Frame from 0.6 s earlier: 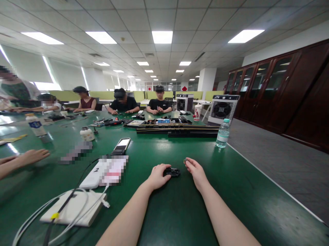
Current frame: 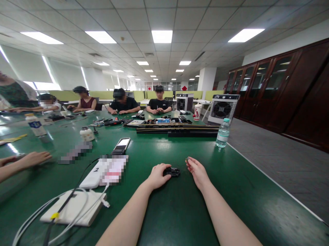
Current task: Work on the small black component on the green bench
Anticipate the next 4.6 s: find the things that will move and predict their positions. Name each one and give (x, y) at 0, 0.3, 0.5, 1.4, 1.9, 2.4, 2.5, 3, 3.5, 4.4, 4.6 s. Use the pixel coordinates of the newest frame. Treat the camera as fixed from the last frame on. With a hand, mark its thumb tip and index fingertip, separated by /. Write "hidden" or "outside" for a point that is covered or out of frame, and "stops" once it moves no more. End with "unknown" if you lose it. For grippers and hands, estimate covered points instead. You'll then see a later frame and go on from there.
small silver and black USB dongle: (187, 161) (187, 161) (186, 161) (174, 171) (174, 173) (174, 172) (174, 172) (174, 172) (174, 171) (175, 172) (178, 166)
right hand: (188, 159)/(187, 158) (188, 159)/(187, 158) (187, 159)/(187, 158) (176, 173)/(174, 169) (177, 176)/(173, 170) (179, 176)/(175, 167) (179, 176)/(175, 167) (179, 177)/(175, 168) (178, 175)/(175, 168) (177, 175)/(175, 171) (178, 170)/(178, 165)

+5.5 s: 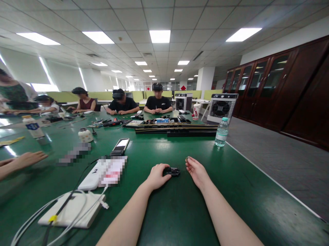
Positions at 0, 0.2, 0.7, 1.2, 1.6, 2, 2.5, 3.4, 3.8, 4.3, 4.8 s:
small silver and black USB dongle: (186, 160) (187, 160) (187, 159) (180, 161) (174, 167) (174, 173) (174, 171) (174, 170) (174, 171) (174, 172) (175, 167)
right hand: (187, 159)/(187, 157) (189, 159)/(188, 157) (189, 158)/(189, 157) (180, 164)/(181, 160) (177, 170)/(175, 165) (176, 177)/(173, 172) (177, 176)/(174, 168) (178, 174)/(175, 166) (177, 175)/(174, 167) (176, 176)/(174, 171) (178, 169)/(177, 166)

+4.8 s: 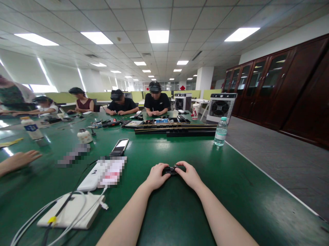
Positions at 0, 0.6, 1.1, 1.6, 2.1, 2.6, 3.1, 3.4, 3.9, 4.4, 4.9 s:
small silver and black USB dongle: (175, 167) (182, 159) (183, 160) (183, 159) (177, 162) (172, 168) stops
right hand: (177, 169)/(176, 166) (183, 161)/(183, 158) (184, 160)/(184, 158) (184, 159)/(184, 158) (178, 164)/(177, 160) (175, 171)/(172, 166) (174, 175)/(171, 171) (176, 175)/(172, 168) stops

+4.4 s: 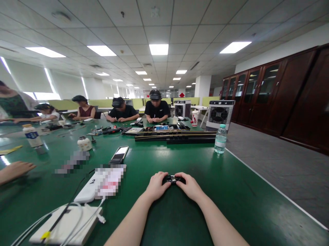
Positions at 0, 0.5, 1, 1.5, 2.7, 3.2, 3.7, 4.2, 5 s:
small silver and black USB dongle: (173, 179) (172, 179) (173, 180) (173, 182) (184, 168) (185, 168) (177, 170) (173, 180) (173, 178)
right hand: (178, 182)/(174, 176) (177, 183)/(174, 176) (178, 184)/(175, 176) (176, 185)/(173, 181) (185, 168)/(184, 166) (187, 166)/(185, 167) (178, 172)/(177, 169) (175, 183)/(172, 180) (178, 183)/(175, 175)

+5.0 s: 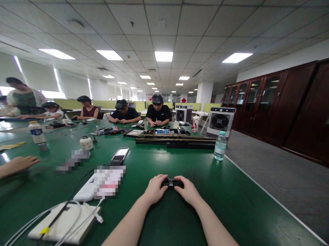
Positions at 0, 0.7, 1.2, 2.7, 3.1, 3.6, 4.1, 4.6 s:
small silver and black USB dongle: (171, 182) (171, 183) (172, 184) (181, 173) (182, 173) (183, 173) (182, 173) (172, 179)
right hand: (176, 188)/(173, 179) (176, 188)/(173, 180) (173, 188)/(172, 182) (180, 173)/(181, 172) (183, 172)/(183, 171) (184, 171)/(184, 172) (183, 172)/(183, 171) (174, 181)/(173, 177)

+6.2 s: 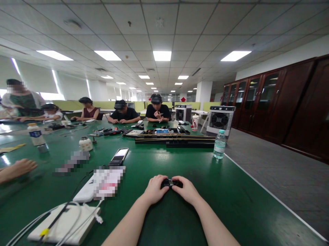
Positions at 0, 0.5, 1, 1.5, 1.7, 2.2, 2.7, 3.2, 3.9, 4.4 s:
small silver and black USB dongle: (171, 182) (171, 185) (172, 179) (178, 172) (181, 172) (182, 171) (181, 172) (179, 172) (175, 175) (172, 179)
right hand: (174, 187)/(171, 180) (173, 189)/(171, 185) (174, 181)/(173, 178) (178, 174)/(180, 171) (181, 172)/(182, 170) (183, 171)/(182, 170) (182, 171)/(182, 170) (179, 172)/(179, 171) (176, 176)/(175, 173) (174, 180)/(172, 176)

